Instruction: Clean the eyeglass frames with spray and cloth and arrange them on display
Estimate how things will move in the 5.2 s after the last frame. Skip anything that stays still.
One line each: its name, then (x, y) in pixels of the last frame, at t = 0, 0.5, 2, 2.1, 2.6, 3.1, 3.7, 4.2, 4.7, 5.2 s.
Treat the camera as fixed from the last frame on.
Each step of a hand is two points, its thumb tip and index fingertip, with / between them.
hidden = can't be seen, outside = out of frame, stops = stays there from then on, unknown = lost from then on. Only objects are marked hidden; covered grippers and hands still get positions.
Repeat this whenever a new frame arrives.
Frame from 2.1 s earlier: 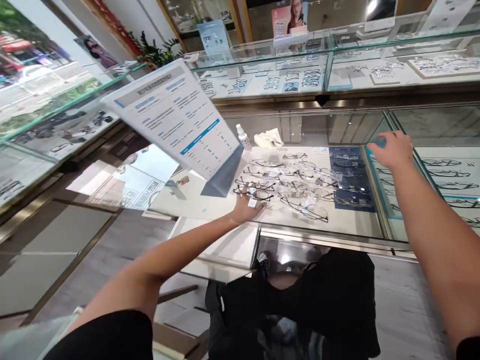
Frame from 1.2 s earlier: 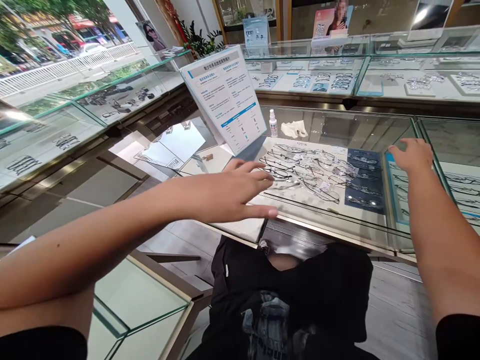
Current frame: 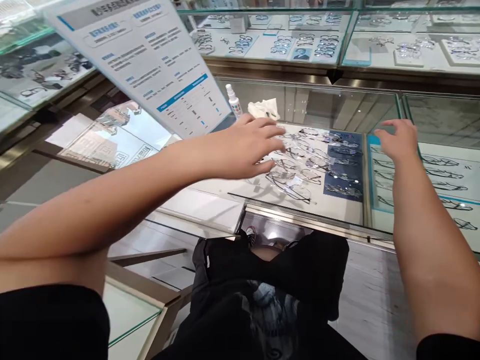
thin dark eyeglasses with plastic sleeve: hidden hidden (282, 178) (290, 175) (284, 103) (257, 80) (277, 103) (276, 104) (277, 105) (256, 79)
white display case door: (206, 209) (180, 217) hidden hidden hidden hidden hidden hidden hidden hidden
left hand: (275, 169)/(282, 151) (183, 231)/(185, 192) (276, 186)/(281, 182) (283, 183)/(283, 187) (280, 105)/(275, 112) (254, 81)/(257, 95) (271, 104)/(269, 114) (273, 106)/(271, 114) (274, 105)/(273, 112) (255, 83)/(254, 90)
right hand: (375, 130)/(379, 126) (384, 131)/(392, 125) (383, 138)/(399, 135) (382, 139)/(398, 136) (380, 141)/(395, 137) (310, 101)/(312, 104) (279, 111)/(282, 120) (276, 106)/(285, 121) (279, 115)/(288, 130) (284, 105)/(294, 121)

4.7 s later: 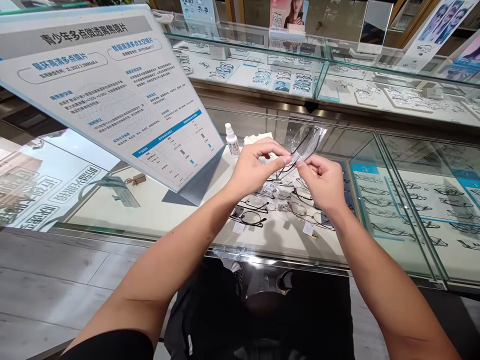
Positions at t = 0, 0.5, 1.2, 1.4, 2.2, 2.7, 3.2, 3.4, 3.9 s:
thin dark eyeglasses with plastic sleeve: (295, 156) (270, 128) (282, 131) (281, 133) (297, 148) (301, 150) (310, 151) (314, 148) (306, 158)
small white spray bottle: (232, 140) (232, 140) (232, 140) (232, 140) (232, 140) (232, 140) (230, 138) (227, 124) (254, 149)
left hand: (296, 159)/(291, 162) (271, 134)/(266, 137) (284, 144)/(278, 147) (287, 145)/(279, 148) (297, 164)/(290, 163) (293, 158)/(294, 154) (241, 142)/(235, 134) (243, 127)/(238, 121) (238, 105)/(258, 158)
right hand: (296, 164)/(305, 178) (300, 154)/(308, 167) (283, 178)/(276, 150) (286, 175)/(287, 142) (288, 170)/(285, 158) (298, 164)/(293, 161) (306, 159)/(300, 159) (310, 155)/(304, 159) (302, 163)/(297, 173)

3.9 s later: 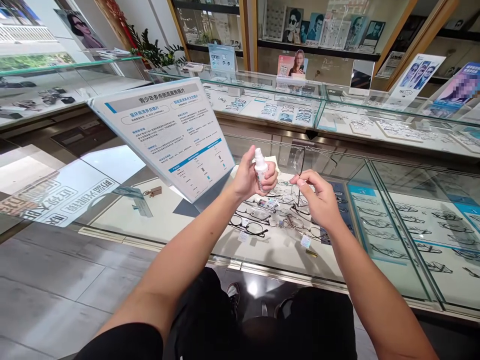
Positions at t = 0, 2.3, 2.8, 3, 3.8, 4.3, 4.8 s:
thin dark eyeglasses with plastic sleeve: (301, 177) (325, 167) (326, 166) (328, 166) (329, 162) (331, 164) (337, 163)
small white spray bottle: (261, 169) (236, 158) stops
black round eyeglasses with tag: (247, 226) (247, 226) (247, 226) (247, 226) (253, 227) (262, 215) hidden
left hand: (252, 139)/(264, 176) (244, 161)/(241, 153) (264, 159)/(263, 147) (281, 180)/(283, 177) (245, 230)/(255, 215) (258, 219)/(260, 206) (294, 228)/(296, 210)
right hand: (297, 180)/(294, 189) (331, 162)/(325, 167) (332, 162)/(325, 168) (334, 161)/(327, 167) (334, 160)/(328, 164) (337, 159)/(330, 163) (342, 157)/(335, 161)

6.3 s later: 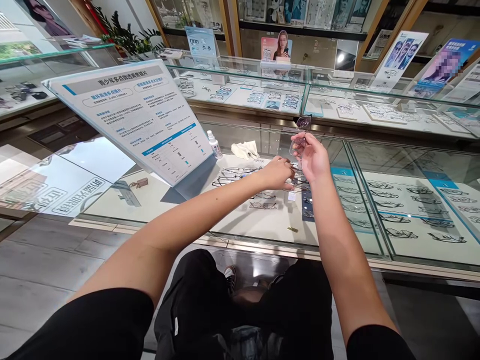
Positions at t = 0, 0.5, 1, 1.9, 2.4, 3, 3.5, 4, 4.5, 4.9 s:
thin dark eyeglasses with plastic sleeve: (301, 137) (302, 136) (300, 136) (286, 138) (275, 146) (265, 154) (264, 155) (265, 151) (261, 154) (262, 154)
cream cleaning cloth: (245, 150) (255, 153) (252, 141) (258, 149) (256, 144) (264, 143) (255, 147) (258, 144) stops
left hand: (292, 189)/(290, 181) (259, 162)/(261, 153) (251, 139)/(249, 141) (255, 139)/(253, 139) (249, 143)/(245, 141) (260, 142)/(253, 148) (261, 142)/(251, 150) (250, 125)/(254, 143) (251, 142)/(256, 149) (244, 131)/(258, 143)
right hand: (304, 132)/(300, 137) (306, 132)/(301, 137) (303, 134)/(298, 138) (287, 139)/(286, 146) (276, 146)/(275, 153) (261, 157)/(262, 165) (260, 157)/(262, 167) (260, 158)/(260, 166) (256, 159)/(257, 168) (256, 157)/(258, 166)

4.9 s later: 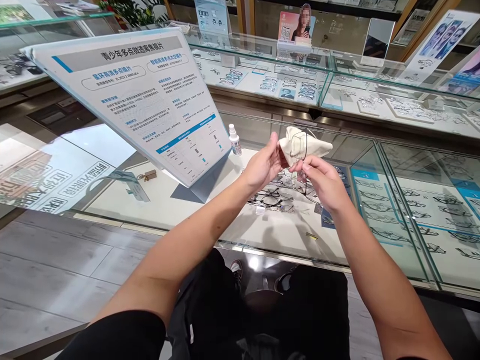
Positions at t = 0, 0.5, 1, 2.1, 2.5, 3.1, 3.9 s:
thin dark eyeglasses with plastic sleeve: (305, 159) (301, 164) (302, 164) (295, 167) (299, 165) (303, 164) (328, 147)
cream cleaning cloth: (301, 146) (305, 151) (303, 151) (297, 156) (296, 150) (298, 149) (294, 150)
left hand: (285, 129)/(298, 145) (302, 151)/(297, 155) (301, 149)/(294, 159) (292, 135)/(292, 157) (304, 157)/(294, 149) (302, 158)/(297, 149) (284, 127)/(295, 140)
right hand: (300, 164)/(297, 173) (297, 169)/(295, 179) (300, 167)/(296, 178) (290, 171)/(287, 177) (294, 168)/(292, 174) (299, 168)/(296, 174) (327, 154)/(320, 160)

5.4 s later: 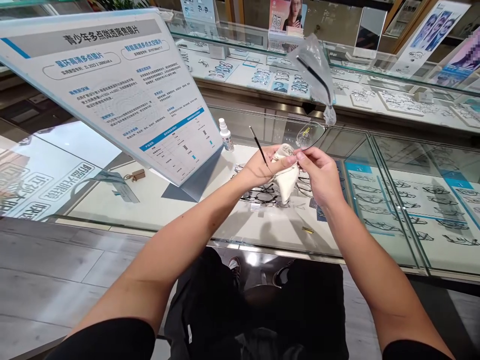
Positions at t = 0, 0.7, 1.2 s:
cream cleaning cloth: (286, 172) (289, 172) (286, 153)
left hand: (303, 163)/(293, 161) (302, 157)/(290, 166) (282, 136)/(283, 154)

